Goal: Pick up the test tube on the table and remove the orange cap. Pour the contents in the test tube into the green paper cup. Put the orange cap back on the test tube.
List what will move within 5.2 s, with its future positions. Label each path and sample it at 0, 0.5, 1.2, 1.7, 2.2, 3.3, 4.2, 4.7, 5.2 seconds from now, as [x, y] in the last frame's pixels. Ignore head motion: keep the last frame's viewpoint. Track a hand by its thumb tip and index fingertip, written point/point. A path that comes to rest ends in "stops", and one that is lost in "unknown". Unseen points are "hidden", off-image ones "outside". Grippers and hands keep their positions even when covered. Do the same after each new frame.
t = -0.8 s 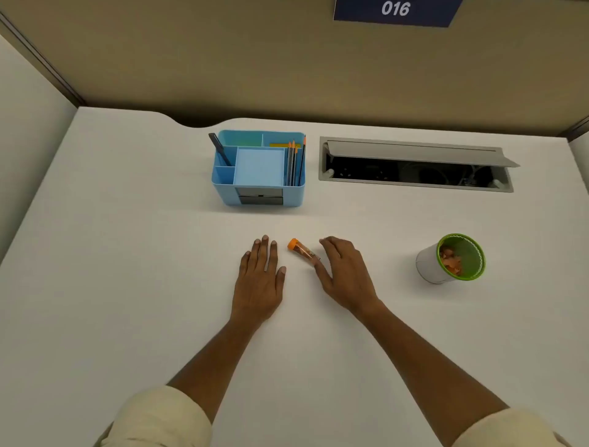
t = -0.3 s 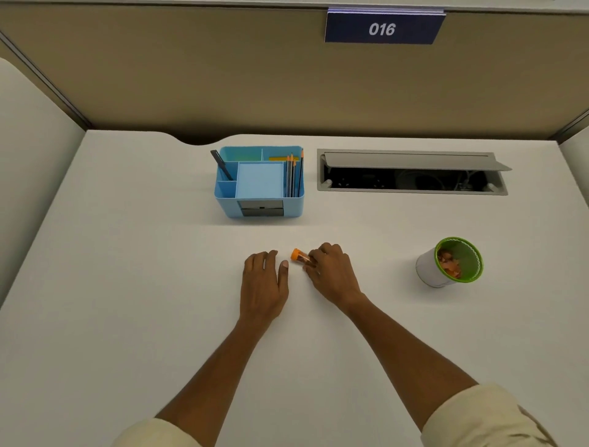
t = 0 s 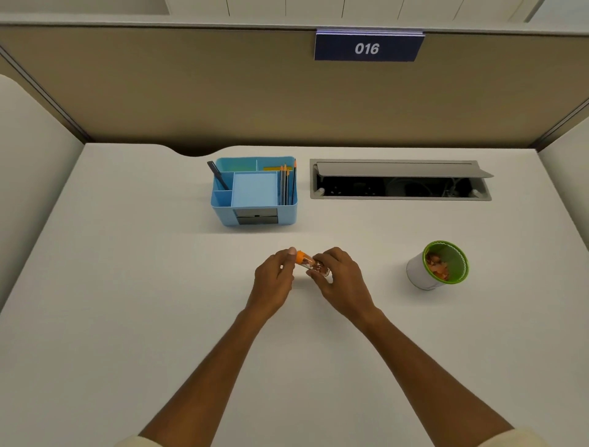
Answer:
clear test tube: [315, 265] [361, 266] [393, 282] [410, 265] [465, 268] [477, 268] [368, 275] [363, 285] [355, 291]
orange test tube cap: [299, 257] [346, 256] [370, 254] [388, 252] [379, 260] [377, 269] [343, 269] [341, 277] [335, 282]
left hand: [291, 250]/[298, 254] [344, 248]/[347, 251] [382, 254]/[384, 252] [381, 243]/[393, 250] [372, 256]/[378, 253] [372, 265]/[376, 261] [336, 265]/[339, 256] [335, 270]/[340, 270] [329, 277]/[335, 279]
right hand: [310, 272]/[314, 261] [349, 271]/[355, 250] [377, 267]/[372, 252] [399, 269]/[404, 257] [466, 278]/[477, 250] [472, 275]/[479, 261] [370, 283]/[370, 265] [362, 291]/[359, 266] [352, 296]/[350, 272]

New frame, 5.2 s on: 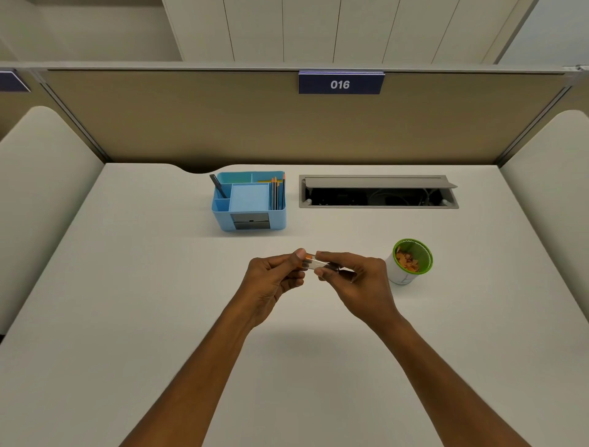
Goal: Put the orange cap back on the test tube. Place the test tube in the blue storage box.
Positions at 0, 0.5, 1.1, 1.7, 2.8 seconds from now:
clear test tube: [323, 265] [319, 253] [299, 221] [263, 195] [252, 199]
orange test tube cap: [307, 258] [300, 248] [282, 217] [248, 192] [238, 199]
left hand: [301, 252]/[309, 258] [294, 244]/[298, 242] [261, 224]/[250, 218] [261, 251]/[248, 236] [264, 254]/[251, 241]
right hand: [321, 270]/[320, 250] [315, 260]/[317, 236] [308, 231]/[309, 216] [268, 199]/[272, 187] [258, 205]/[262, 192]

